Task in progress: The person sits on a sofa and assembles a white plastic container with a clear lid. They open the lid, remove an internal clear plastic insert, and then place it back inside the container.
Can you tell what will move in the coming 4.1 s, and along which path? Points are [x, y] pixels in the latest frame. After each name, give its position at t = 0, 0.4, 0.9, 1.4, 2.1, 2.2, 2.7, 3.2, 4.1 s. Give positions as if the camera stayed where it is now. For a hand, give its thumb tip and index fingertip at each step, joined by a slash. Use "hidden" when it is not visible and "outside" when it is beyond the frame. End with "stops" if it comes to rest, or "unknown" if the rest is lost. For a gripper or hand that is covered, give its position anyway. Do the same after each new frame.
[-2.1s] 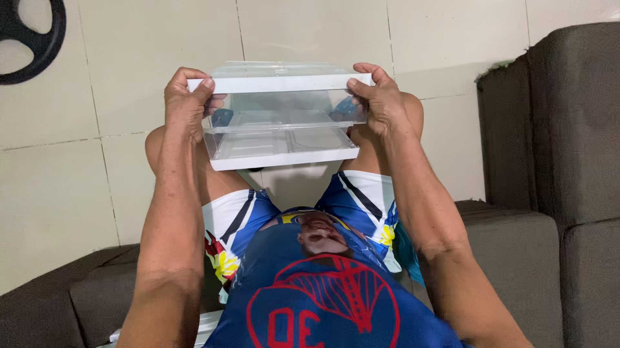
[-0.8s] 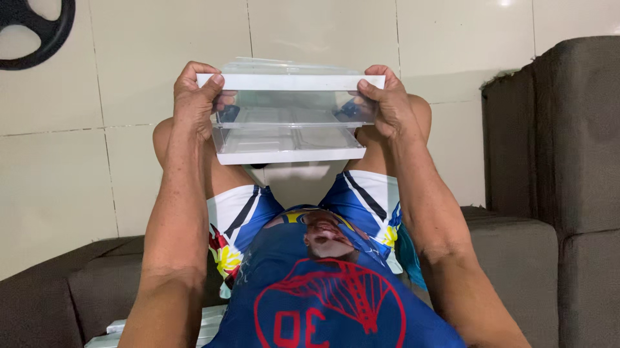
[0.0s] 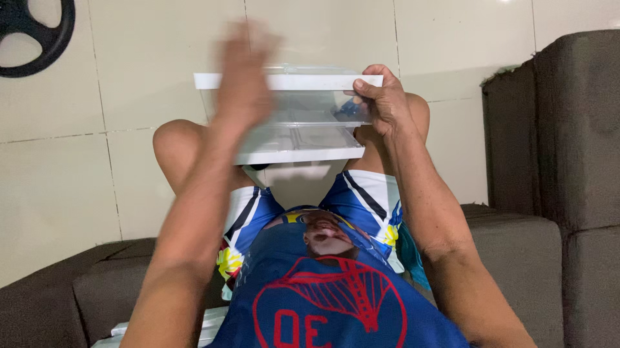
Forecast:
left hand: [267, 80]/[273, 35] [333, 84]/[328, 82] [336, 87]/[337, 74] [340, 86]/[337, 78] [232, 60]/[208, 42] [200, 66]/[204, 76] [210, 72]/[231, 77] [215, 74]/[228, 77] [216, 90]/[228, 84]
right hand: [356, 82]/[366, 75] [354, 78]/[363, 72] [365, 70]/[364, 73] [365, 70]/[361, 72] [376, 69]/[370, 70] [377, 69]/[370, 70] [371, 72]/[371, 68] [366, 69]/[366, 67] [275, 94]/[274, 62]

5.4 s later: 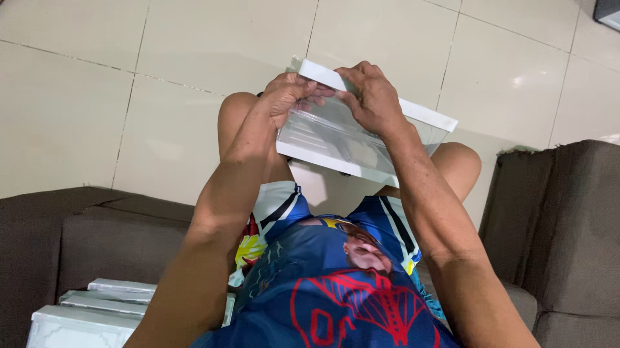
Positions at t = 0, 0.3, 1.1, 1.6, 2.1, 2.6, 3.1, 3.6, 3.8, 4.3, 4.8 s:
left hand: [319, 81]/[325, 83] [320, 85]/[327, 88] [322, 88]/[331, 89] [327, 88]/[332, 88] [321, 85]/[334, 86] [317, 89]/[330, 89] [318, 94]/[332, 94] [316, 105]/[332, 97] [317, 106]/[334, 95] [318, 109]/[335, 94] [319, 102]/[333, 89]
right hand: [339, 95]/[337, 71] [340, 89]/[335, 78] [344, 105]/[342, 76] [343, 95]/[341, 74] [350, 94]/[339, 73] [345, 98]/[341, 76] [344, 97]/[341, 87] [344, 98]/[341, 85] [343, 100]/[340, 88] [342, 95]/[341, 82] [346, 96]/[343, 82]

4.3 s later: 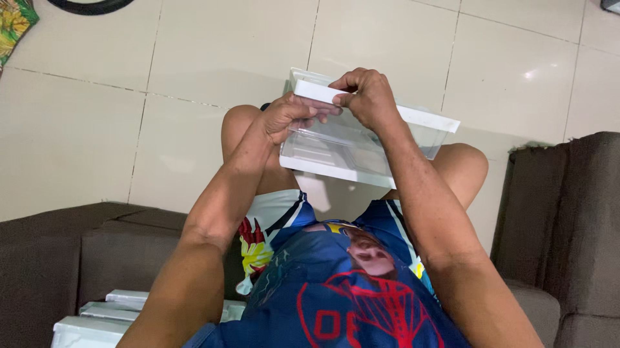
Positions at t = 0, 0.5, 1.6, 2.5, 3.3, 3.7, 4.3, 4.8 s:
left hand: [312, 115]/[329, 99] [312, 108]/[326, 94] [308, 75]/[322, 89] [307, 75]/[317, 85] [309, 72]/[313, 80] [401, 111]/[415, 77] [416, 107]/[416, 102] [418, 106]/[419, 100]
right hand: [335, 100]/[333, 87] [340, 100]/[335, 87] [361, 107]/[361, 74] [455, 108]/[449, 107] [441, 127]/[446, 107] [439, 124]/[446, 104] [437, 119]/[432, 121] [427, 122]/[421, 123]

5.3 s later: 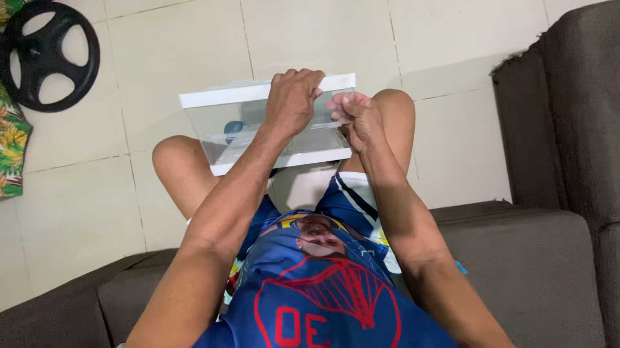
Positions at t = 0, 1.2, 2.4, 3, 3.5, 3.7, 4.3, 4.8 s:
white foldable plastic container with clear panels: [273, 122] [273, 124] [270, 121] [267, 79] [252, 80] [264, 76] [275, 86] [272, 87]
left hand: [320, 92]/[322, 80] [322, 94]/[325, 85] [179, 91]/[194, 94] [165, 76]/[175, 74] [116, 50]/[131, 42] [139, 50]/[151, 44] [156, 89]/[170, 74] [154, 90]/[168, 78]
right hand: [343, 98]/[337, 100] [333, 107]/[325, 99] [349, 76]/[326, 90] [372, 58]/[354, 55] [370, 93]/[342, 82] [387, 83]/[358, 68] [403, 78]/[373, 67] [398, 76]/[368, 65]

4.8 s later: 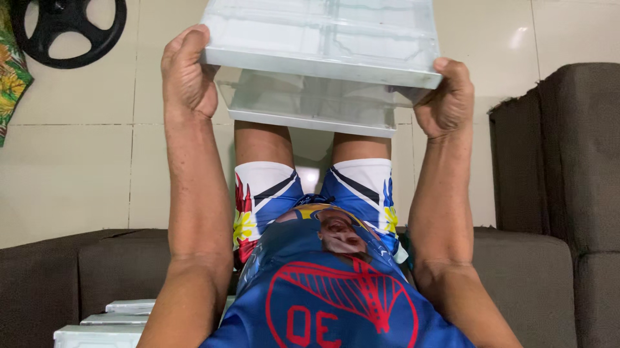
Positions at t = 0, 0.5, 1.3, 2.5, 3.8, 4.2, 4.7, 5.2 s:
white foldable plastic container with clear panels: [319, 53] [338, 54] [338, 51] [339, 45] [360, 48] [362, 43] [360, 47] [370, 44]
left hand: [200, 32]/[214, 26] [220, 43]/[233, 33] [255, 97]/[265, 64] [266, 82]/[263, 42] [273, 69]/[288, 44] [295, 117]/[285, 97] [329, 78]/[332, 62] [350, 86]/[349, 58]
right hand: [443, 61]/[410, 52] [474, 70]/[438, 51] [475, 98]/[443, 93] [481, 75]/[454, 67] [492, 42]/[477, 43] [497, 35]/[483, 37] [492, 33]/[478, 32] [504, 32]/[489, 32]

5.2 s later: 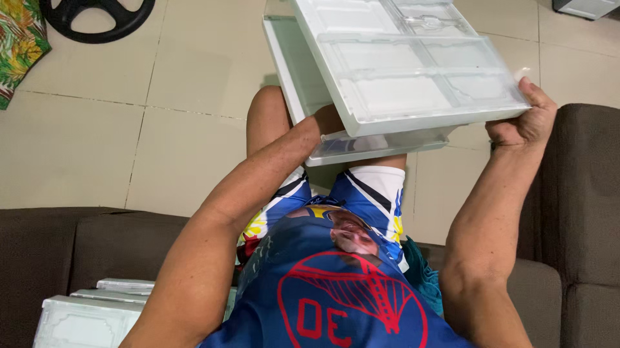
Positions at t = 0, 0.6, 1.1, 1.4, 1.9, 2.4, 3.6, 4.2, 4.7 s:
white foldable plastic container with clear panels: [397, 70] [395, 62] [390, 54] [383, 54] [378, 57] [370, 65] [368, 92] [370, 72] [348, 50]
left hand: [370, 106]/[373, 79] [358, 106]/[361, 78] [352, 89]/[344, 61] [341, 87]/[350, 79] [286, 86]/[282, 112] [277, 80]/[295, 93] [278, 115]/[283, 116] [281, 105]/[281, 105] [269, 83]/[273, 86]
right hand: [527, 80]/[511, 77] [522, 78]/[508, 74] [524, 78]/[508, 75] [521, 95]/[507, 90] [528, 87]/[513, 81] [532, 106]/[514, 99] [485, 181]/[453, 150] [489, 130]/[473, 117] [483, 68]/[461, 66]

